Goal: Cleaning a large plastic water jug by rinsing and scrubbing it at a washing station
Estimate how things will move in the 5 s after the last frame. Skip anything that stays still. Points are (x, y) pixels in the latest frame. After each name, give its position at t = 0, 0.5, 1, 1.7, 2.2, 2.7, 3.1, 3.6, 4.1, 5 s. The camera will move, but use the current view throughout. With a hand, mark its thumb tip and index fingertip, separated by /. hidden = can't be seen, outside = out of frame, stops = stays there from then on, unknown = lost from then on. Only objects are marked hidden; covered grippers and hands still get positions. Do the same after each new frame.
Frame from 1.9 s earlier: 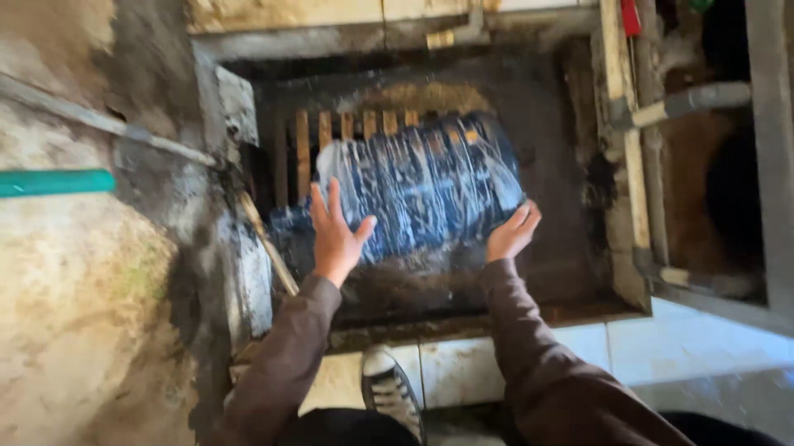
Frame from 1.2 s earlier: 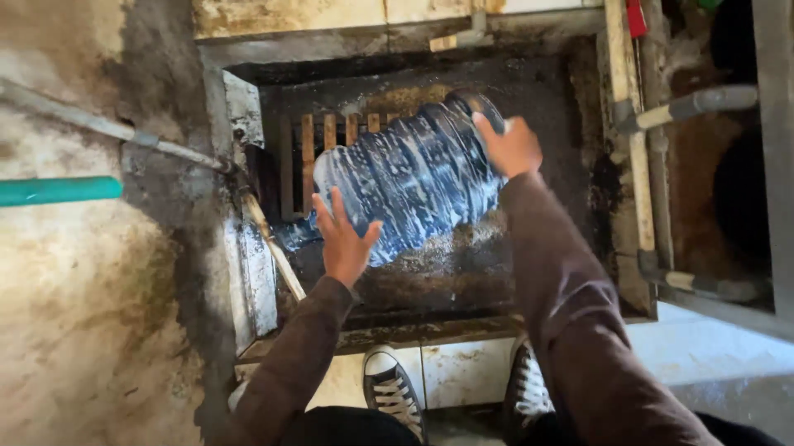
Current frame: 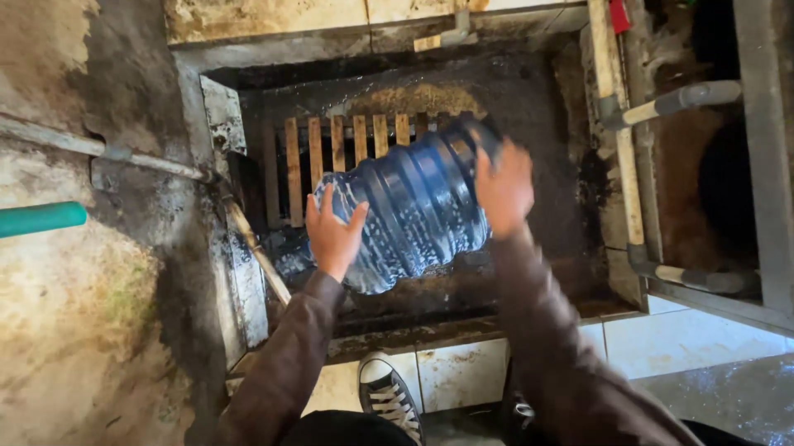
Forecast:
large blue plastic water jug: (403, 207) (402, 217) (390, 186) (392, 186) (383, 190) (383, 186) (383, 179) (377, 173) (382, 184) (387, 181)
small green scouring pad: (491, 147) (502, 163) (497, 149) hidden hidden hidden hidden hidden (429, 155) hidden
left hand: (367, 208)/(329, 186) (314, 242)/(291, 267) (287, 218)/(296, 242) (342, 187)/(314, 164) stops
right hand: (479, 155)/(503, 144) (472, 162)/(508, 150) (469, 154)/(500, 133) (407, 131)/(423, 104) (437, 93)/(450, 97) (432, 92)/(441, 89) (480, 143)/(481, 134) (439, 195)/(456, 169) (409, 93)/(408, 93) (393, 131)/(395, 122)

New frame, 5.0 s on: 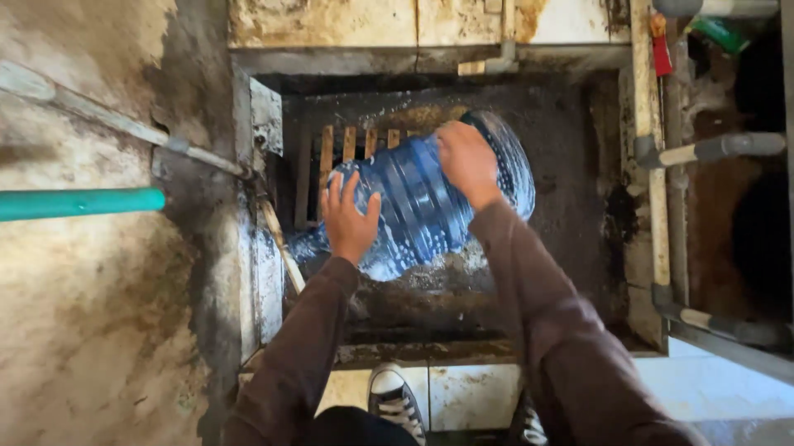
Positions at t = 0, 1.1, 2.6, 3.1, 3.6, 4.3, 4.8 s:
left hand: (378, 200)/(358, 177) (378, 202)/(357, 178) (358, 203)/(352, 181) (361, 208)/(351, 186) (354, 208)/(342, 187) (354, 266)/(321, 213) (326, 237)/(327, 230)
right hand: (435, 151)/(438, 143) (398, 137)/(399, 134) (377, 169)/(380, 156) (366, 165)/(373, 159) (347, 177)/(354, 165) (350, 180)/(354, 165) (352, 259)/(347, 240)

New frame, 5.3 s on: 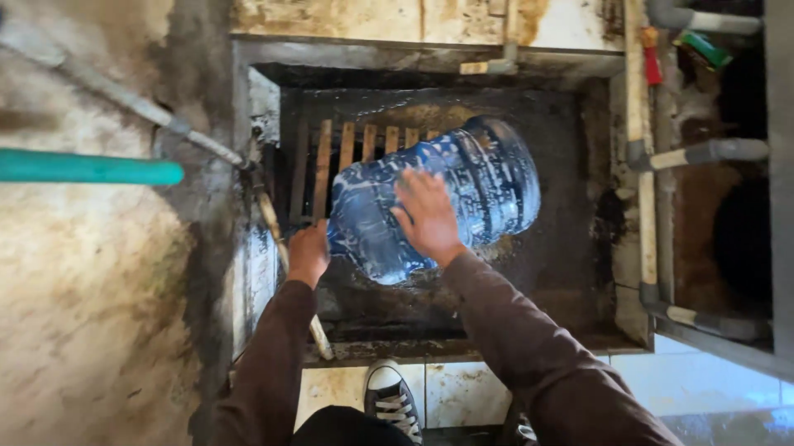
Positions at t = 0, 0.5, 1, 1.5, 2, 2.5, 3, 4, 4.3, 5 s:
large blue plastic water jug: (428, 201) (428, 198) (431, 189) (436, 195) (437, 199) (432, 199) (437, 198) (435, 193) (440, 201) (444, 197)
left hand: (322, 238)/(323, 229) (330, 253)/(325, 232) (341, 265)/(331, 213) (406, 221)/(363, 178) (391, 209)/(359, 177) (388, 215)/(357, 183) (408, 252)/(358, 183) (401, 253)/(354, 186) (406, 261)/(356, 188) (411, 265)/(382, 187)
right hand: (405, 193)/(407, 170) (551, 190)/(546, 182) (547, 197)/(535, 194) (533, 191)/(535, 177) (461, 187)/(469, 166) (471, 161)/(483, 140) (416, 190)/(413, 165) (383, 233)/(384, 205) (432, 174)/(429, 156) (423, 182)/(421, 167)

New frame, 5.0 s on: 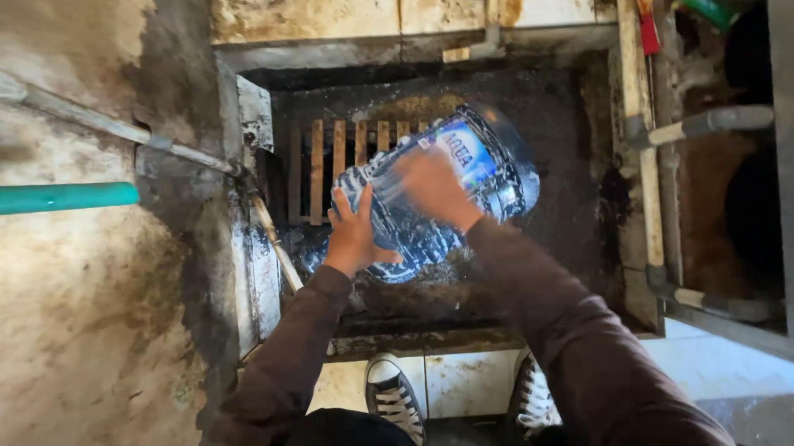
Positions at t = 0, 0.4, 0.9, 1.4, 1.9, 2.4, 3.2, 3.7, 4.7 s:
large blue plastic water jug: (429, 195) (431, 195) (432, 205) (445, 199) (461, 159) (421, 166) (436, 186) (446, 197) (439, 189)
left hand: (399, 265)/(366, 190) (402, 260)/(365, 186) (397, 236)/(370, 200) (382, 251)/(331, 229) (335, 206)/(367, 185) (309, 199)/(295, 168) (377, 186)/(319, 136) (375, 177)/(325, 133) (377, 179)/(332, 132)
right hand: (409, 181)/(406, 166) (510, 208)/(524, 186) (536, 164)/(515, 177) (577, 112)/(545, 105) (618, 95)/(627, 67) (517, 143)/(537, 104) (442, 141)/(440, 88) (396, 172)/(381, 130) (441, 185)/(426, 127)

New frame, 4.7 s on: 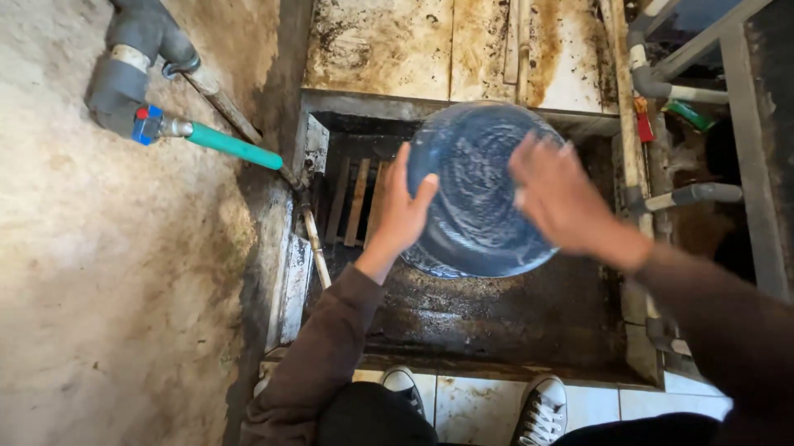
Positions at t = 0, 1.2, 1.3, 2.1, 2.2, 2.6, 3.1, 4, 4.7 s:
large blue plastic water jug: (481, 192) (495, 204) (493, 204) (493, 200) (492, 197) (496, 201) (499, 198) (493, 199) (495, 211)
left hand: (434, 182)/(405, 146) (478, 189)/(433, 149) (472, 191)/(413, 156) (459, 189)/(394, 157) (454, 191)/(387, 159) (458, 190)/(396, 155) (477, 200)/(400, 158) (475, 190)/(421, 153) (473, 194)/(403, 153)
right hand: (485, 187)/(480, 144) (414, 175)/(420, 173) (451, 123)/(451, 130) (431, 144)/(421, 147) (425, 155)/(423, 158) (422, 154)/(423, 155) (539, 100)/(545, 118) (445, 141)/(439, 140) (479, 109)/(483, 116)

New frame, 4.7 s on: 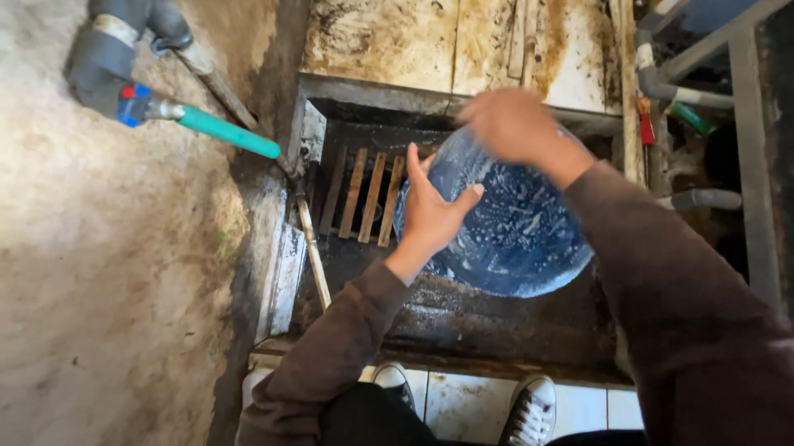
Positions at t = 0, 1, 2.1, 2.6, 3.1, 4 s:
large blue plastic water jug: (500, 211) (508, 208) (504, 211) (510, 217) (515, 202) (513, 214)
left hand: (480, 192)/(409, 146) (489, 208)/(411, 157) (480, 194)/(410, 151) (470, 193)/(408, 145) (485, 207)/(427, 159) (482, 200)/(416, 149)
right hand: (489, 104)/(492, 111) (527, 107)/(536, 117) (438, 159)/(434, 169) (479, 124)/(493, 130) (545, 106)/(551, 119) (461, 147)/(466, 168)

